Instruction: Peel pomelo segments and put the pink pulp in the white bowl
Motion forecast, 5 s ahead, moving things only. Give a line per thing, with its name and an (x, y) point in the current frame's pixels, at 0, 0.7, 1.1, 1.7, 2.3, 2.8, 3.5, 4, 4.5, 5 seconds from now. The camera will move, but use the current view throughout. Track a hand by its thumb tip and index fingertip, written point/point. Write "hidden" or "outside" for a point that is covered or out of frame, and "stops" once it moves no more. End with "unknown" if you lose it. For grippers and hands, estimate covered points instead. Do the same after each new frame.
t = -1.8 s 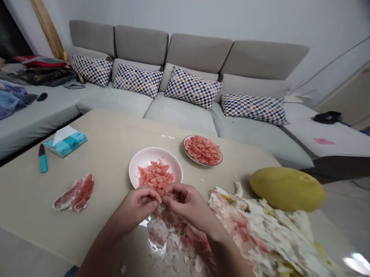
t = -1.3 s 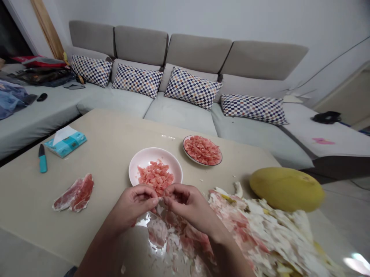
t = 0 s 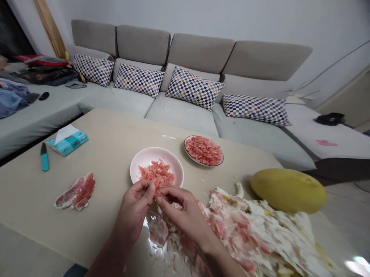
pink pomelo chunk with membrane: hidden (133, 218) (133, 218) (133, 218) (133, 218) (133, 218) (133, 218) (133, 218) (132, 221) (125, 256)
small bit of pomelo pulp: (155, 194) (146, 185) hidden hidden hidden hidden hidden hidden hidden hidden
left hand: (156, 185)/(156, 189) (149, 179)/(147, 182) (140, 177)/(149, 170) (134, 173)/(150, 168) (139, 176)/(159, 172) (172, 208)/(174, 198) (169, 193)/(180, 190) (149, 163)/(157, 163) (134, 218)/(129, 186) (142, 271)/(134, 250)
right hand: (157, 197)/(154, 202) (163, 203)/(157, 205) (172, 187)/(164, 181) (162, 189)/(160, 191) (164, 187)/(163, 191) (184, 179)/(185, 183) (226, 188)/(222, 186) (306, 231)/(291, 225) outside outside

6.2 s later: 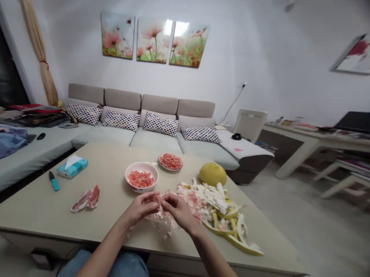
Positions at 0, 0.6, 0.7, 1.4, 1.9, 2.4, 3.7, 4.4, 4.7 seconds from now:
pink pomelo chunk with membrane: (157, 200) (157, 191) (159, 191) (156, 192) (152, 192) (155, 192) (153, 200) stops
left hand: (159, 205)/(160, 194) (160, 192)/(158, 185) (161, 193)/(159, 186) (157, 193)/(155, 185) (157, 191)/(154, 184) (158, 193)/(157, 186) (158, 200)/(159, 189) (156, 201)/(160, 189) (160, 202)/(162, 193)
right hand: (160, 201)/(160, 206) (165, 188)/(163, 183) (163, 189)/(162, 185) (163, 182)/(163, 189) (150, 172)/(150, 172) (160, 189)/(158, 189) (165, 195)/(167, 195) (163, 196)/(160, 196) (164, 194)/(163, 195)

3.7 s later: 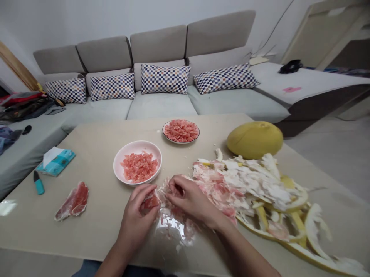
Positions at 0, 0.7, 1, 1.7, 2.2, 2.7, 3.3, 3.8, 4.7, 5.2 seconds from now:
pink pomelo chunk with membrane: (151, 202) (152, 201) (154, 203) (154, 201) (153, 201) (156, 202) (155, 198) (155, 192) (146, 197) (149, 196)
left hand: (157, 204)/(157, 186) (154, 205)/(158, 187) (160, 207)/(161, 193) (162, 209)/(159, 188) (162, 208)/(156, 190) (162, 209)/(161, 191) (162, 203)/(161, 189) (158, 195)/(155, 190) (155, 198)/(149, 184) (158, 198)/(152, 184)
right hand: (168, 194)/(170, 196) (163, 201)/(158, 202) (165, 197)/(162, 200) (161, 194)/(160, 195) (158, 194)/(160, 197) (161, 191)/(162, 196) (163, 184)/(164, 188) (167, 182)/(168, 186) (158, 197)/(156, 196) (162, 187)/(164, 190)

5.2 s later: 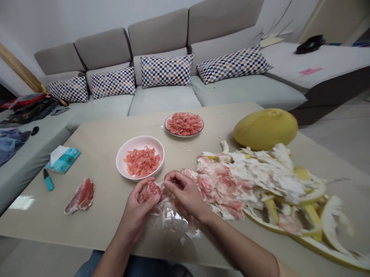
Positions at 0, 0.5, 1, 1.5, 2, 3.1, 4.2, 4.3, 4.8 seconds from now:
pink pomelo chunk with membrane: (151, 191) (155, 194) (154, 192) (158, 195) (157, 189) (161, 191) (156, 187) stops
left hand: (160, 193)/(154, 179) (162, 199)/(159, 181) (158, 192)/(156, 179) (158, 196)/(159, 183) (161, 196)/(156, 182) (162, 191)/(164, 180) (158, 194)/(156, 179) (158, 195)/(157, 180) (160, 195)/(157, 183)
right hand: (164, 181)/(166, 185) (169, 176)/(168, 178) (159, 192)/(160, 191) (174, 177)/(170, 179) (164, 188)/(161, 186) (168, 186)/(165, 192) (164, 188)/(161, 185) (163, 189)/(161, 186) (168, 187)/(167, 190)

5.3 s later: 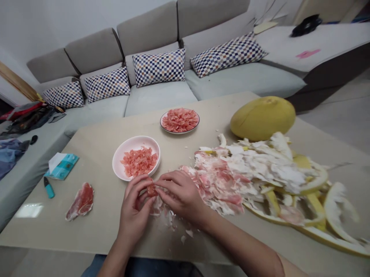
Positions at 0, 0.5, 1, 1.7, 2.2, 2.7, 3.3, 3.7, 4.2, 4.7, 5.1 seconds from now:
left hand: (153, 195)/(152, 184) (152, 197)/(155, 185) (152, 196)/(148, 183) (154, 195)/(146, 180) (152, 193)/(143, 178) (142, 188)/(140, 175) (142, 188)/(146, 174) (139, 185)/(146, 177) (141, 185)/(146, 179) (147, 188)/(146, 176) (155, 194)/(147, 175)
right hand: (159, 188)/(154, 186) (160, 190)/(156, 192) (156, 190)/(155, 186) (159, 192)/(160, 197) (162, 186)/(164, 193) (167, 186)/(169, 193) (167, 187)/(168, 194) (167, 188)/(169, 195) (171, 184)/(172, 192) (168, 187)/(162, 189) (157, 189)/(154, 188)

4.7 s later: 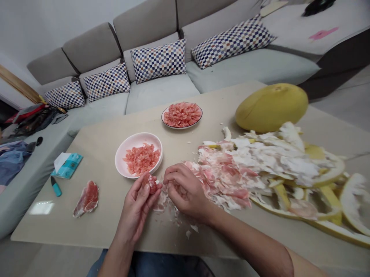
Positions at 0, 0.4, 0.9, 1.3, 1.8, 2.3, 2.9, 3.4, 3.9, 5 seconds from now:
left hand: (150, 185)/(148, 173) (158, 191)/(149, 172) (160, 194)/(157, 176) (157, 193)/(152, 174) (161, 194)/(156, 175) (159, 191)/(151, 174) (152, 187)/(149, 175) (152, 187)/(148, 175) (156, 189)/(150, 176) (159, 190)/(155, 176)
right hand: (171, 183)/(165, 185) (160, 186)/(157, 185) (162, 186)/(162, 189) (161, 186)/(160, 187) (166, 183)/(165, 189) (161, 185)/(162, 184) (165, 180)/(166, 187) (168, 180)/(166, 184) (162, 185)/(158, 184) (167, 181)/(165, 185)

